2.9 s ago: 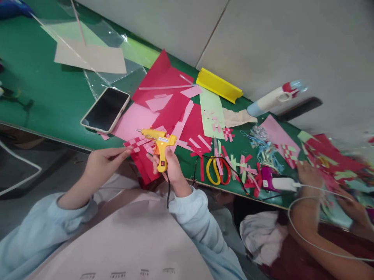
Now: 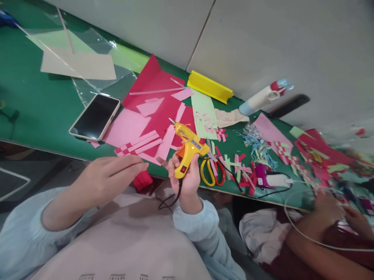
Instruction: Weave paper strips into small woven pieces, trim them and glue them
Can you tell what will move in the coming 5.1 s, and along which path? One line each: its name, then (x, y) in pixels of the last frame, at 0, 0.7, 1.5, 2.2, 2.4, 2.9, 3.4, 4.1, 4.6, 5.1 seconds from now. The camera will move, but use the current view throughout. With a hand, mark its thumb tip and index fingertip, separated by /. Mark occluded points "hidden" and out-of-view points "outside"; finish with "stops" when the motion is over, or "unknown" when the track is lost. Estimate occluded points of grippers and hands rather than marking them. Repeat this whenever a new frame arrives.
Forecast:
yellow hot glue gun: (191, 142) (208, 150) (184, 146) (200, 144) stops
left hand: (135, 169)/(145, 168) (147, 158)/(160, 161) (165, 158)/(176, 156) (168, 179)/(180, 171) (169, 181)/(176, 177) (163, 175)/(176, 177) (156, 183)/(172, 196) (155, 185)/(170, 196) (156, 186)/(171, 197) (159, 186)/(164, 196)
right hand: (199, 150)/(179, 160) (213, 161)/(193, 162) (181, 157)/(191, 149) (178, 197)/(173, 153) (183, 199)/(164, 155) (196, 198)/(166, 154) (184, 200)/(161, 158) (196, 200)/(164, 158) (200, 196)/(165, 159) (187, 175)/(173, 155)

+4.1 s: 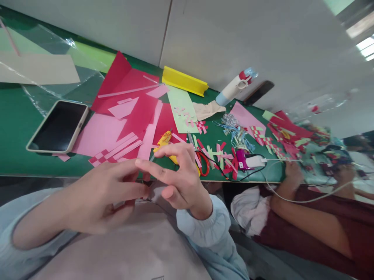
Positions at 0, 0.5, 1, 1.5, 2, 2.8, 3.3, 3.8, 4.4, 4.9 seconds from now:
left hand: (130, 191)/(147, 198) (132, 192)/(149, 199) (134, 191)/(143, 200) (135, 191)/(142, 199) (134, 184)/(144, 187) (138, 178)/(139, 179) (141, 185)/(142, 189) (137, 177)/(133, 180) (141, 180)/(138, 182) (139, 177)/(137, 179)
right hand: (163, 199)/(131, 162) (166, 194)/(133, 163) (153, 175)/(140, 158) (149, 157)/(147, 163) (145, 177)/(140, 175) (146, 176)/(137, 169) (149, 176)/(141, 175) (144, 178)/(140, 176) (145, 180)/(138, 179) (148, 176)/(146, 178)

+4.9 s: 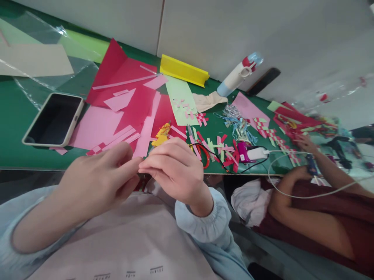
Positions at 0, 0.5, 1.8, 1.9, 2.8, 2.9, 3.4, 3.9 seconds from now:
left hand: (134, 168)/(132, 170) (136, 175)/(152, 162) (138, 181)/(145, 180) (136, 180)/(148, 174) (133, 168)/(146, 152) (136, 170)/(148, 152) (103, 146)/(104, 133) (116, 158)/(118, 141)
right hand: (141, 166)/(139, 168) (151, 161)/(150, 166) (142, 159)/(140, 167) (148, 155)/(147, 163) (135, 161)/(136, 157) (136, 158)/(137, 155) (152, 147)/(155, 151) (148, 157)/(150, 154)

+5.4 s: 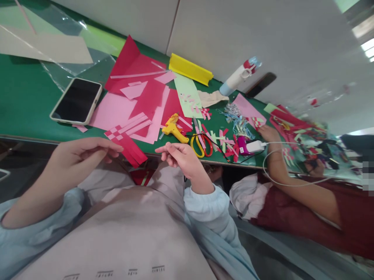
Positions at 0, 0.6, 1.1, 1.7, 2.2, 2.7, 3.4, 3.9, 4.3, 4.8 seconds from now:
red and pink woven paper strips: (126, 140) (126, 140) (125, 138) (128, 139) (127, 140) (130, 143) (127, 137) (125, 136) (120, 124) (122, 92)
right hand: (164, 141)/(156, 153) (148, 152)/(154, 153) (137, 151)/(138, 150) (147, 152)/(140, 144) (141, 154)/(139, 143) (156, 143)/(156, 146) (152, 141)/(143, 135) (149, 142)/(139, 137) stops

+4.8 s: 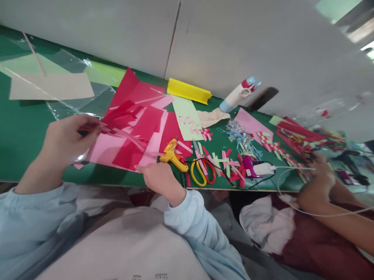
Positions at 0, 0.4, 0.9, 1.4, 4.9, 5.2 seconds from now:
yellow hot glue gun: (170, 153) (170, 153) (170, 153) (170, 153) (170, 153) (186, 147)
red and pink woven paper strips: (119, 126) (116, 119) (105, 110) (108, 114) hidden hidden
left hand: (100, 129)/(99, 126) (100, 123)/(98, 120) (85, 111)/(81, 107) (88, 115)/(85, 111) unknown
right hand: (145, 172)/(136, 167) (145, 172)/(137, 168) (143, 170)/(136, 169) (132, 149)/(153, 132) (173, 162)/(177, 154) (186, 156)/(187, 149)

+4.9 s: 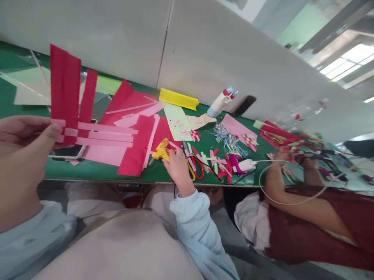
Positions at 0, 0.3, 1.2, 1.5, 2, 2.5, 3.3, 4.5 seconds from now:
yellow hot glue gun: (161, 151) (175, 145) (189, 161) (192, 160) (187, 156) (182, 154) (168, 159) (162, 161)
red and pink woven paper strips: hidden hidden (112, 162) (128, 159) (134, 160) (132, 161) (130, 163) (129, 162)
right hand: (164, 159)/(168, 153) (174, 152)/(176, 147) (191, 165)/(181, 163) (195, 164)/(184, 163) (190, 162)/(180, 161) (188, 162)/(177, 162) (179, 167)/(168, 167) (174, 169)/(161, 170)

